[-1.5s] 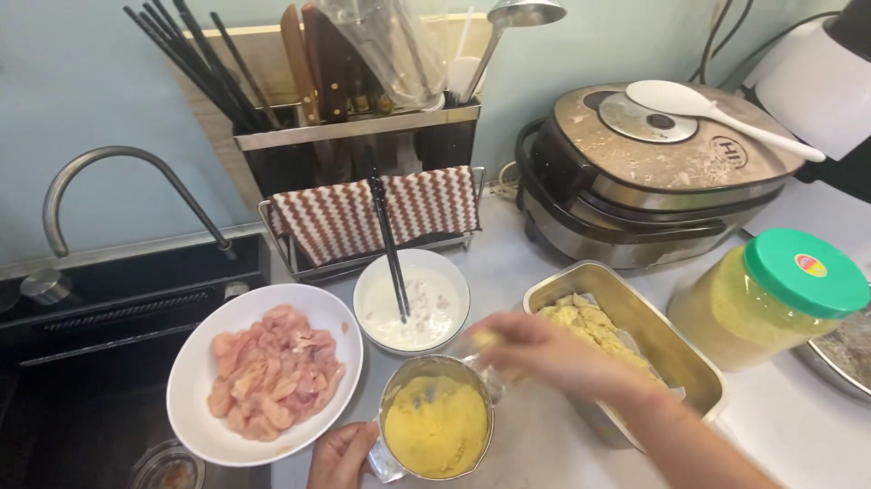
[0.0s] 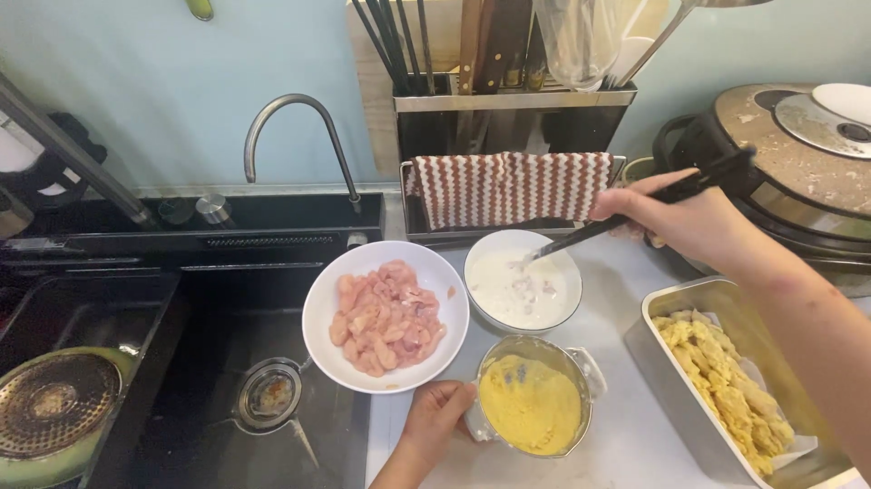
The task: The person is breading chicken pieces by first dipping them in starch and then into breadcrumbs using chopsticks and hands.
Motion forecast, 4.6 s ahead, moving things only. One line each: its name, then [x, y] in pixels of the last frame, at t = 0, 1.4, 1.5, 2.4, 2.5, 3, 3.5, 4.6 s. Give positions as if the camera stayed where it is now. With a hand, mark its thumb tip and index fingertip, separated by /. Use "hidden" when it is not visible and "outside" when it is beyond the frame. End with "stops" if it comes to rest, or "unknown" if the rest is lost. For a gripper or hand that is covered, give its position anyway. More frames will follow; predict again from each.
pair of black chopsticks: [640, 205] [578, 295] [574, 289] [703, 258] [708, 259] [716, 257] [736, 293] [513, 211]
chicken piece: hidden hidden [513, 282] [552, 263] [560, 262] [553, 255] [553, 322] [507, 383]
right hand: [611, 191]/[601, 222] [548, 312]/[540, 299] [537, 308]/[538, 301] [731, 220]/[684, 253] [729, 220]/[686, 254] [752, 216]/[697, 251] [773, 241]/[730, 287] [516, 230]/[531, 234]

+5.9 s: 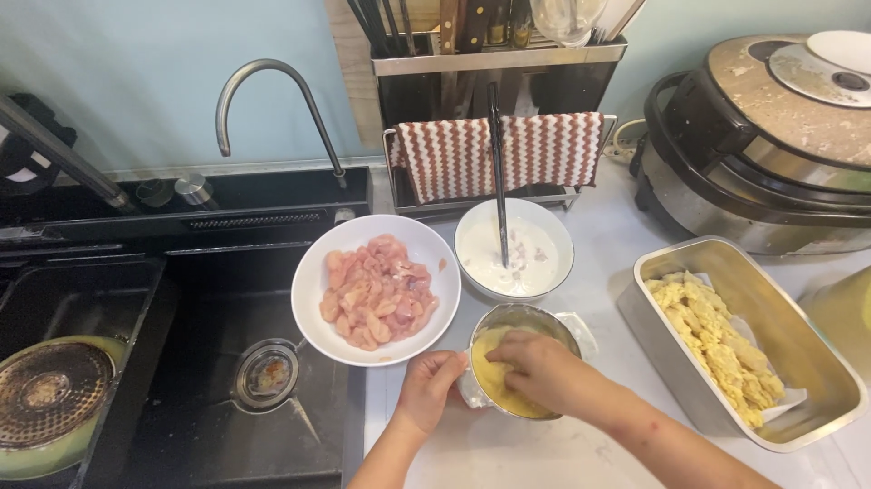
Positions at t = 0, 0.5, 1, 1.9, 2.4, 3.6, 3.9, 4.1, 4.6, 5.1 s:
pair of black chopsticks: [499, 177] [499, 177] [499, 177] [499, 177] [499, 177] [499, 177] [499, 177] [499, 177] [549, 180] [610, 202]
chicken piece: hidden hidden [507, 367] hidden hidden [619, 309] hidden hidden hidden hidden
right hand: [508, 379]/[490, 354] [507, 387]/[489, 338] [506, 385]/[488, 362] [503, 380]/[485, 359] [506, 379]/[489, 341] [611, 322]/[592, 296] [745, 315]/[749, 287] [648, 228]/[644, 221] [520, 173]/[527, 201] [578, 196]/[580, 215]

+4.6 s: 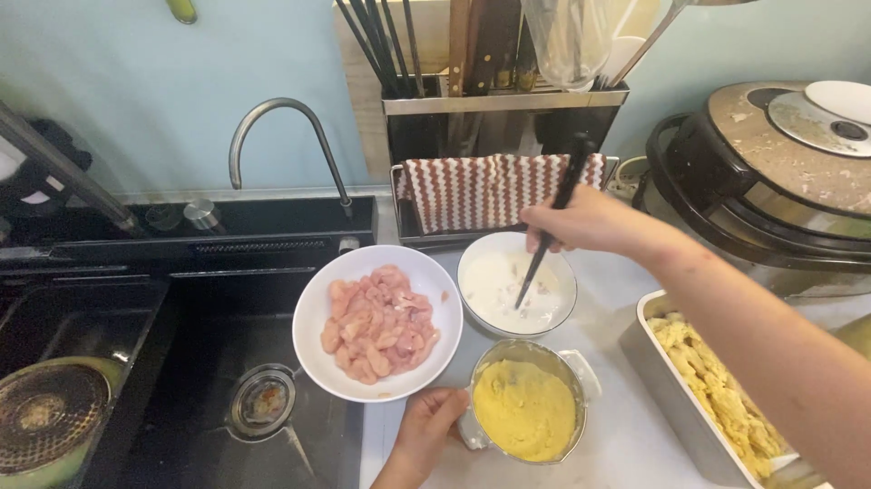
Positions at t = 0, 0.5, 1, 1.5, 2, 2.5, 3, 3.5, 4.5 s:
pair of black chopsticks: [553, 220] [614, 243] [627, 273] [621, 278] [649, 258] [706, 246] [728, 240] [739, 242] [645, 274]
chicken piece: hidden hidden [506, 303] [515, 306] [504, 265] [548, 243] [552, 244] [562, 250] [506, 406]
right hand: [524, 214]/[531, 241] [581, 238]/[584, 256] [611, 242]/[589, 272] [595, 278]/[584, 276] [688, 223]/[646, 255] [755, 207]/[704, 239] [778, 199]/[718, 235] [772, 198]/[710, 237] [642, 225]/[608, 278]

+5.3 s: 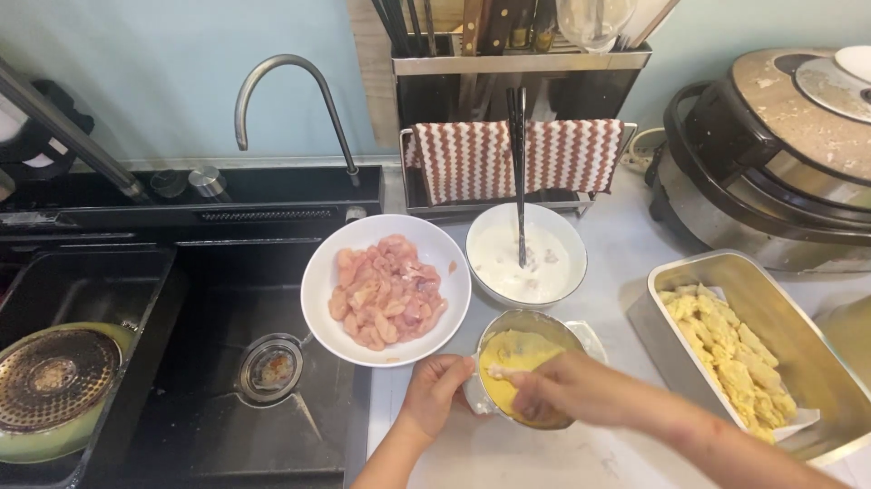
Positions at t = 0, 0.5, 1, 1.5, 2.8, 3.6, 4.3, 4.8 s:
chicken piece: [506, 374] hidden hidden hidden hidden [501, 377] [512, 351] [663, 287]
right hand: [516, 377]/[522, 410] [515, 387]/[508, 339] [513, 398]/[488, 370] [512, 393]/[493, 345] [505, 391]/[492, 363] [508, 391]/[491, 366] [512, 356]/[498, 347] [667, 293]/[645, 277]

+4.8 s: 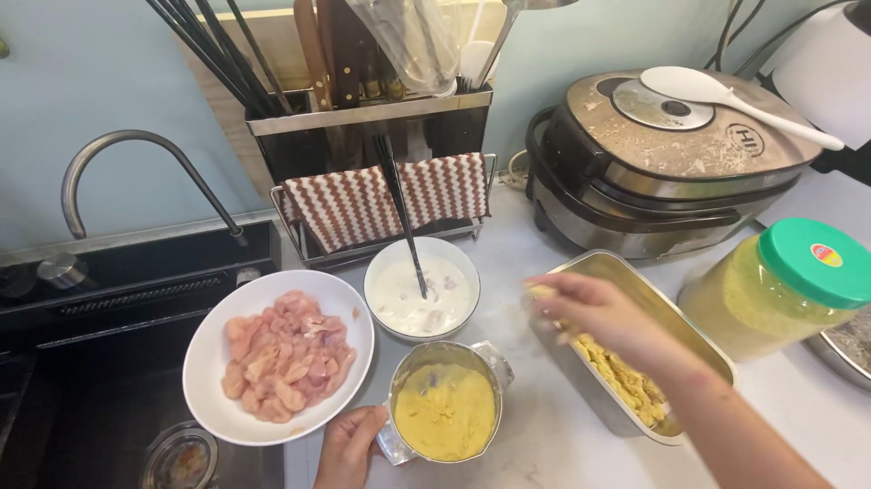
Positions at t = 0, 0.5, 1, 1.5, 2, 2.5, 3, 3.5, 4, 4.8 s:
pair of black chopsticks: [403, 217] [403, 217] [412, 222] [502, 240] [534, 246] [548, 245] [563, 232] [539, 240] [494, 292] [577, 226]
chicken piece: hidden hidden hidden [417, 291] [409, 284] [413, 280] [423, 260] [411, 280] [411, 280] [443, 257]
right hand: [542, 301]/[525, 288] [539, 236]/[530, 238] [391, 223]/[407, 237] [472, 243]/[474, 249] [554, 207]/[530, 243] [564, 208]/[537, 246] [588, 193]/[556, 231] [525, 224]/[515, 238] [466, 313]/[460, 296] [612, 187]/[578, 223]

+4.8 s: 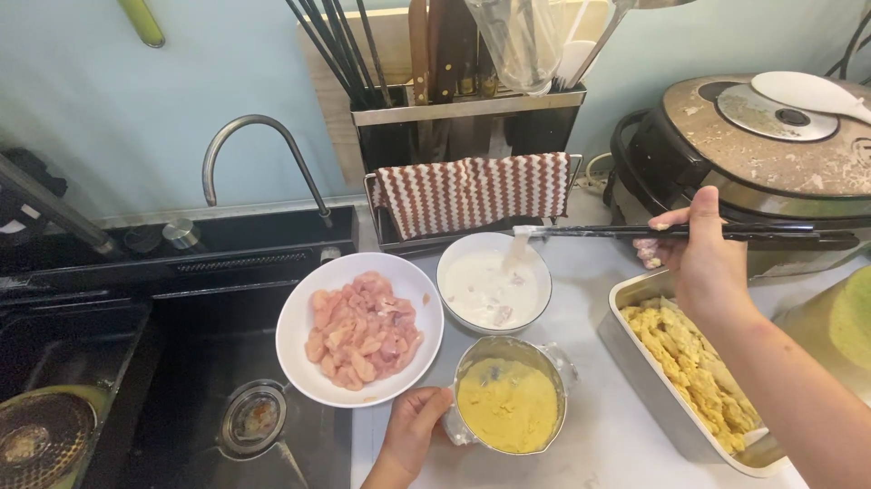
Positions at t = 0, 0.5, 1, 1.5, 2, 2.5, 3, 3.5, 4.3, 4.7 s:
pair of black chopsticks: [664, 231] [635, 248] [588, 293] [630, 257] [664, 241] [670, 241] [687, 248] [593, 323] [474, 218] [474, 218]
chicken piece: [516, 249] [508, 271] [497, 279] [495, 258] [514, 247] [519, 247] [513, 267] [485, 393] stops
right hand: [712, 193]/[667, 228] [638, 219]/[617, 244] [556, 302]/[559, 291] [675, 224]/[633, 252] [712, 206]/[668, 236] [720, 204]/[671, 236] [764, 202]/[714, 240] [570, 310]/[560, 329] [484, 287]/[494, 302] [500, 431]/[505, 432]

